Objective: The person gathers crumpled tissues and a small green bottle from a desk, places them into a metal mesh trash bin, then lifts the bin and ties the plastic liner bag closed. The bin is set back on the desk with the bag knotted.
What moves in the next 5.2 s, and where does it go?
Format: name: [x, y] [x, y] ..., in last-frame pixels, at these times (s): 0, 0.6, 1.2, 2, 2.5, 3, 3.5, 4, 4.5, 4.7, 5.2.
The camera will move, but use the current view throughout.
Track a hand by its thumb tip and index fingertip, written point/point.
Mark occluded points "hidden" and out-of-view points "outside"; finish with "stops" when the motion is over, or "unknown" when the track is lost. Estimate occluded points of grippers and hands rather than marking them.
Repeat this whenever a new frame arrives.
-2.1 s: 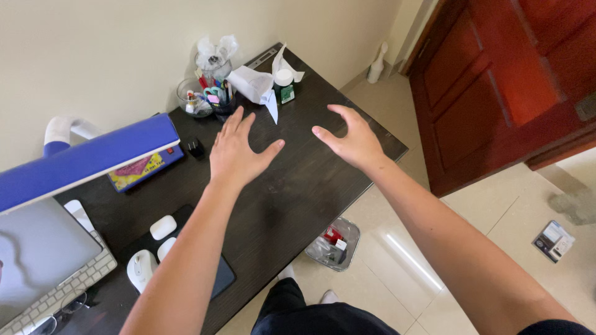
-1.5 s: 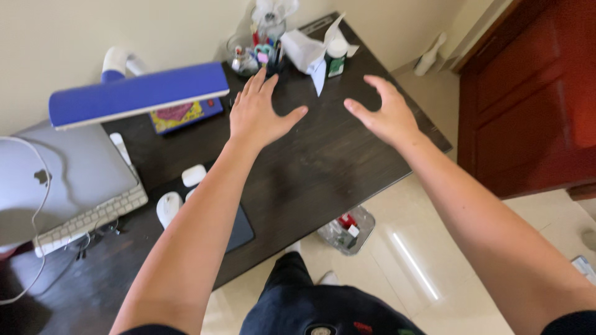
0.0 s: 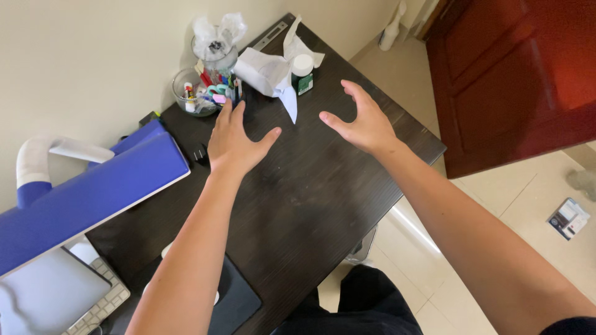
white sheet of paper: [266, 74] [266, 74] [266, 74] [262, 73] [274, 71] [281, 77] [295, 93] [319, 78] [314, 72] [313, 77] [318, 78]
white tissue: [299, 45] [299, 45] [299, 45] [299, 45] [299, 45] [299, 45] [311, 34] [398, 81] stops
left hand: [277, 134]/[238, 102] [290, 110]/[244, 86] [288, 108]/[252, 82] [297, 94]/[283, 90] [287, 88]/[278, 90] [273, 78]/[277, 85] [289, 75]/[264, 63] [342, 107]/[313, 56] [340, 84]/[288, 46] [343, 80]/[299, 38] [327, 74]/[324, 56]
right hand: [322, 118]/[346, 82] [326, 93]/[338, 56] [314, 74]/[326, 40] [311, 73]/[324, 42] [299, 88]/[301, 53] [291, 89]/[286, 54] [302, 78]/[291, 69] [324, 48]/[311, 57] [325, 44]/[316, 50] [313, 58]/[306, 64] [319, 50]/[306, 67]

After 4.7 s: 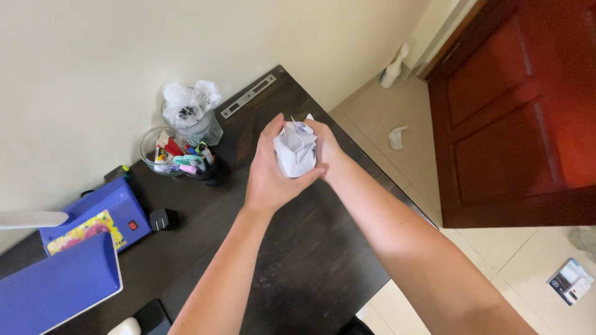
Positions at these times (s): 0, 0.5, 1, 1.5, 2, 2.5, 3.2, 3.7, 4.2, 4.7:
white sheet of paper: [295, 149] [302, 148] [296, 145] [288, 138] [279, 138] [276, 134] [284, 127] [318, 132] [337, 121] [347, 107]
green bottle with white cap: hidden hidden hidden hidden hidden [292, 135] [333, 124] [346, 122] [380, 115] [391, 101]
left hand: [324, 170]/[278, 118] [309, 155]/[307, 135] [303, 136]/[298, 127] [294, 128]/[287, 122] [282, 128]/[275, 123] [276, 123]/[270, 118] [283, 114]/[278, 108] [318, 107]/[312, 106] [315, 132]/[302, 91] [324, 152]/[310, 119]
right hand: [300, 122]/[291, 129] [307, 114]/[290, 132] [305, 113]/[298, 123] [298, 132]/[300, 99] [290, 128]/[285, 130] [285, 150]/[288, 130] [341, 108]/[319, 115] [357, 100]/[328, 109] [396, 96]/[365, 99] [408, 83]/[379, 87]

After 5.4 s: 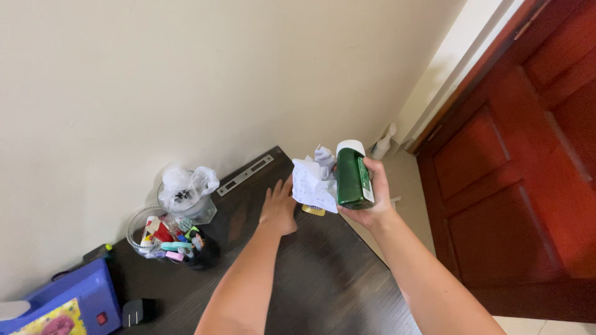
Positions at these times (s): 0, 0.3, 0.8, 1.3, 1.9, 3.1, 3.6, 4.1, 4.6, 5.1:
white sheet of paper: [315, 181] [313, 181] [310, 179] [310, 175] [285, 153] [283, 142] [270, 144] [259, 182] [263, 255] [284, 325]
green bottle with white cap: [354, 176] [352, 177] [348, 174] [349, 170] [332, 148] [330, 138] [317, 137] [310, 169] [324, 235] [352, 312]
left hand: [291, 225]/[298, 186] [314, 231]/[313, 191] [313, 215]/[308, 206] [302, 201]/[298, 195] [277, 155]/[282, 162] [270, 193]/[265, 192] [265, 192]/[263, 192] [255, 194]/[248, 183] [258, 239]/[252, 223] [247, 295]/[250, 286]
right hand: [366, 157]/[340, 165] [364, 158]/[339, 167] [361, 155]/[336, 163] [361, 154]/[340, 158] [346, 126]/[324, 130] [344, 117]/[321, 120] [331, 115]/[309, 121] [324, 142]/[301, 149] [339, 204]/[308, 212] [372, 288]/[340, 282]

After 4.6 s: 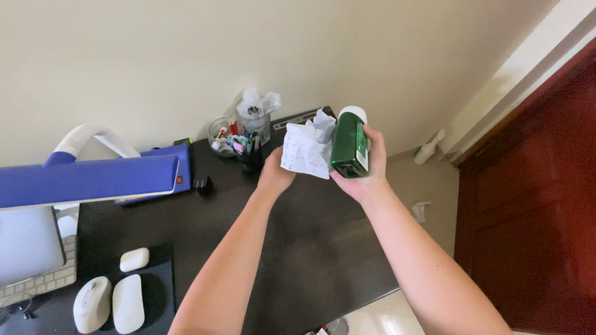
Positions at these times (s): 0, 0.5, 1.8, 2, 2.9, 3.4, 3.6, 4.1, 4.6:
white sheet of paper: [308, 146] [282, 228] hidden hidden hidden outside outside outside outside
green bottle with white cap: [350, 143] [355, 194] outside outside outside outside outside [357, 333] [340, 289]
left hand: [300, 157]/[298, 147] [286, 183]/[289, 182] outside outside outside outside outside outside/[315, 333] [322, 290]/[318, 287]
right hand: [365, 124]/[344, 125] [372, 180]/[353, 174] outside outside outside outside outside [363, 325]/[355, 319] [348, 283]/[341, 281]

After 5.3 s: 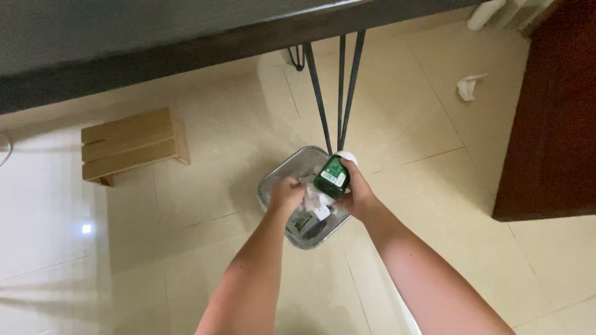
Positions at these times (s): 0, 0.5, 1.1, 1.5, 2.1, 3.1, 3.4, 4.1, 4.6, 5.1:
white sheet of paper: [315, 196] [296, 224] stops
green bottle with white cap: [334, 176] [333, 173] [338, 187] [331, 185] [311, 188] [306, 195] stops
left hand: [303, 186]/[300, 190] [300, 186]/[295, 187] [305, 188]/[300, 187] [315, 175]/[300, 174] [299, 185]/[284, 180] [260, 193]/[255, 186] [265, 186]/[262, 173] [268, 197]/[268, 189] [267, 182]/[265, 188] [262, 186]/[263, 191]
right hand: [344, 159]/[334, 168] [335, 155]/[333, 164] [332, 172]/[333, 176] [328, 173]/[325, 179] [342, 186]/[346, 189] [350, 210]/[355, 214] [347, 226]/[353, 233] [348, 208]/[353, 204] [352, 196]/[357, 200] [359, 196]/[355, 200]

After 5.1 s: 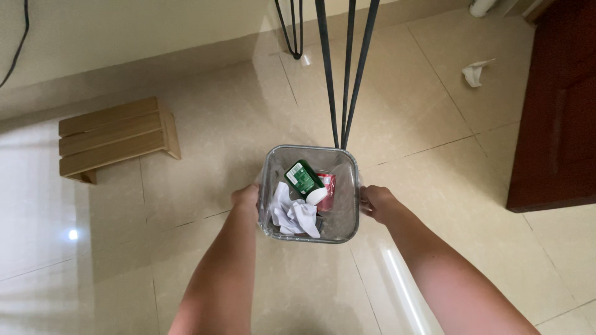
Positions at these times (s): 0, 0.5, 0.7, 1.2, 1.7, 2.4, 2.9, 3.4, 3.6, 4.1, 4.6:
metal mesh trash bin: [309, 194] [307, 201] [308, 203] [308, 204] [310, 204] [317, 206] [313, 200] stops
clear plastic liner bag: [311, 196] [309, 203] [309, 205] [309, 206] [311, 207] [316, 208] [313, 206] [314, 205] stops
left hand: [258, 183]/[260, 189] [261, 167]/[270, 173] [260, 164]/[272, 173] [263, 165]/[261, 170] [272, 174]/[270, 170] [266, 178]/[269, 175] [279, 177]/[266, 167] [269, 207]/[257, 204] [264, 196]/[258, 199] [274, 208]/[255, 206] [268, 208]/[258, 219]
right hand: [362, 189]/[358, 193] [356, 182]/[355, 187] [358, 179]/[354, 188] [355, 177]/[356, 180] [361, 180]/[360, 182] [353, 176]/[360, 171] [357, 181]/[368, 178] [363, 201]/[362, 212] [362, 194]/[364, 205] [348, 219]/[352, 224] [354, 215]/[360, 230]

